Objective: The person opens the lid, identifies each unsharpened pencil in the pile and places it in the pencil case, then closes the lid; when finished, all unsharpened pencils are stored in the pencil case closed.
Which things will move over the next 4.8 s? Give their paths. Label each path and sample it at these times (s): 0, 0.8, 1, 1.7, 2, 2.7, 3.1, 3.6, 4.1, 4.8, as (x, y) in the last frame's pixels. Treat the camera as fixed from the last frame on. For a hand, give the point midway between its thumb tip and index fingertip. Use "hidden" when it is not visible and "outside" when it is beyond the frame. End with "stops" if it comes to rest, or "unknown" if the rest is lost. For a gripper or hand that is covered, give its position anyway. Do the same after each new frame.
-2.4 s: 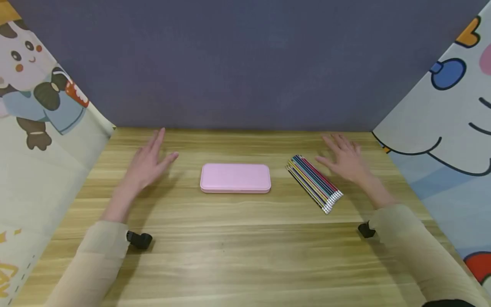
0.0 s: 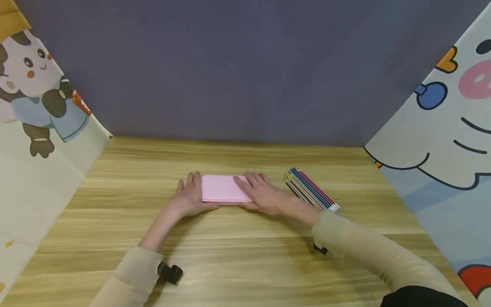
pink pencil case: (235, 190) (235, 190) (235, 189) (235, 189) (235, 188) (235, 184) (235, 179) stops
right hand: (238, 192) (238, 191) (239, 191) (239, 189) (240, 188) (248, 165) (258, 150) (274, 149) (309, 170) (314, 185)

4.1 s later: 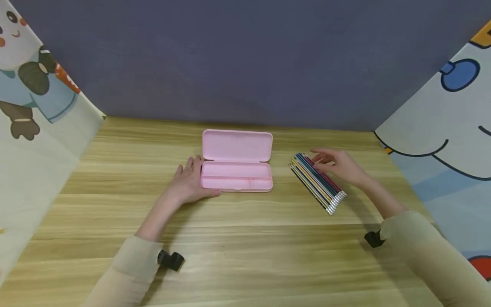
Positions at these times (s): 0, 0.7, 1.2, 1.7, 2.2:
dark green pencil: hidden hidden (318, 177) (318, 174) (295, 149)
right hand: (316, 158) (320, 173) (321, 174) (324, 172) (299, 154)

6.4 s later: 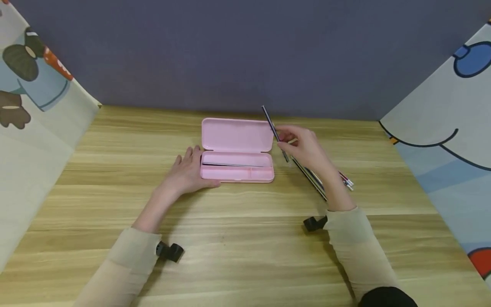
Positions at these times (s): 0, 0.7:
blue striped pencil: (275, 134) (240, 153)
right hand: (278, 136) (244, 154)

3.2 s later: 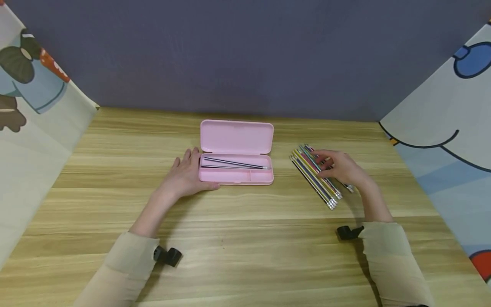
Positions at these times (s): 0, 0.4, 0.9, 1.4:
teal pencil: (320, 167) (321, 163) (306, 141) (257, 132)
right hand: (318, 164) (320, 159) (308, 139) (259, 133)

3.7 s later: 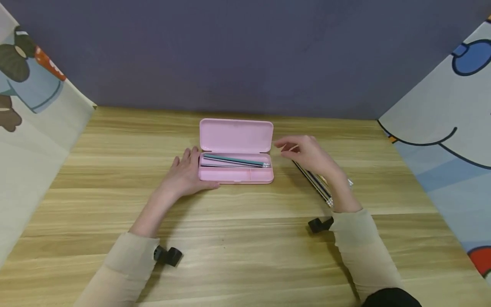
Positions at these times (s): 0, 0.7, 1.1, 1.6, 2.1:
right hand: (280, 150) (310, 158) (312, 161) (313, 166) (314, 165)

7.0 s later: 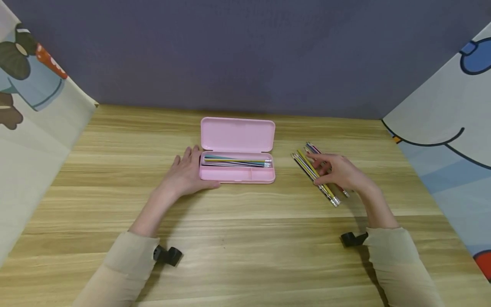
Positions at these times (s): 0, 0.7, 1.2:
yellow pencil: (318, 175) (315, 167) (278, 124)
right hand: (313, 168) (315, 162) (280, 131)

